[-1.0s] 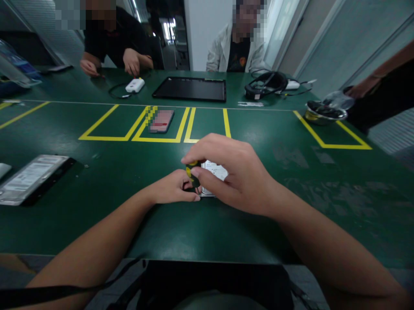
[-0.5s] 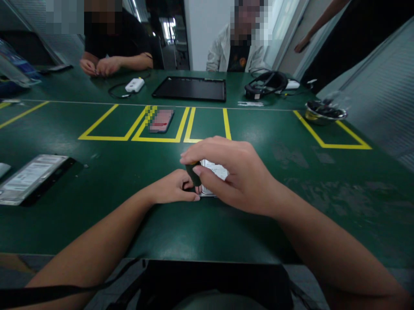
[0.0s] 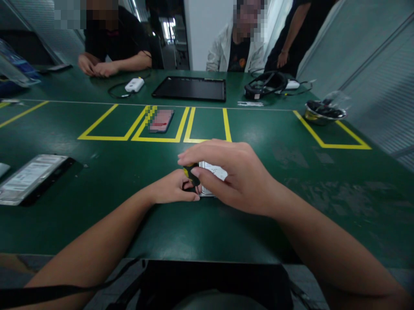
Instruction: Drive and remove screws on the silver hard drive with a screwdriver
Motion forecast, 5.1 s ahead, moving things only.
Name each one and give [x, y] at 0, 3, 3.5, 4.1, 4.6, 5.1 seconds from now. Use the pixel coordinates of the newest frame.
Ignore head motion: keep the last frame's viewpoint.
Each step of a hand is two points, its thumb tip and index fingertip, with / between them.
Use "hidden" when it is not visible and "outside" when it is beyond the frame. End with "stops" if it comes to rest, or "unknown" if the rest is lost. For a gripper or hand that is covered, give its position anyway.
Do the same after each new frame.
yellow and black screwdriver: [192, 176] [195, 173] [198, 173] [230, 148] [261, 157] [254, 165]
right hand: [201, 170]/[182, 172] [188, 180]/[191, 167] [179, 171]/[205, 163] [209, 139]/[236, 137] [259, 156]/[271, 159] [255, 175]/[259, 171]

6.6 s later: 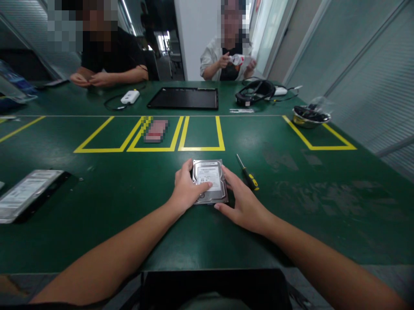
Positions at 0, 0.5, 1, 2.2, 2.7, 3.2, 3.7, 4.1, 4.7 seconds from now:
left hand: [209, 183]/[193, 159] [207, 185]/[189, 159] [207, 185]/[189, 159] [207, 185]/[189, 158] [207, 185]/[189, 157] [205, 183]/[188, 157] [202, 180]/[196, 162] [214, 187]/[214, 185] [217, 195]/[219, 194]
right hand: [220, 205]/[220, 167] [227, 196]/[223, 178] [338, 181]/[339, 173] [339, 185]/[339, 190] [341, 180]/[342, 189] [263, 167]/[263, 171] [216, 182]/[216, 186] [218, 186]/[218, 191] [219, 192]/[222, 196]

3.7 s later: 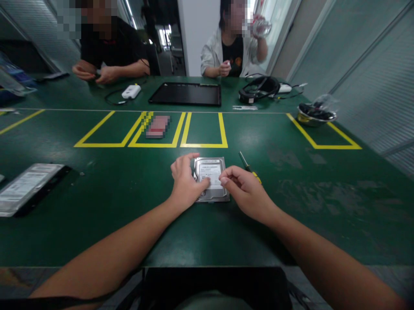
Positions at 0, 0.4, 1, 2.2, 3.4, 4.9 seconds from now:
left hand: [205, 177]/[199, 158] [218, 184]/[218, 182] [221, 192]/[224, 191] stops
right hand: [221, 179]/[220, 183] [223, 183]/[223, 188] [224, 189]/[227, 193] [223, 189]/[224, 194] [224, 190]/[227, 198] [228, 188]/[229, 194]

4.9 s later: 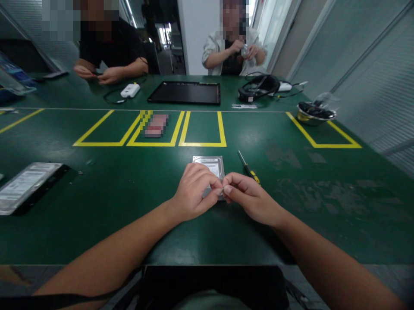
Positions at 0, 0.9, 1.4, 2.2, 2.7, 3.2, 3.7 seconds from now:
left hand: [219, 189]/[218, 189] [224, 195]/[220, 194] [228, 196]/[223, 194] [229, 197]/[225, 194] [228, 197]/[223, 197] stops
right hand: [224, 186]/[226, 193] [233, 178]/[230, 182] [233, 176]/[232, 182] [234, 175]/[233, 180] [234, 176]/[233, 181] [234, 176]/[233, 181] [236, 174]/[235, 178]

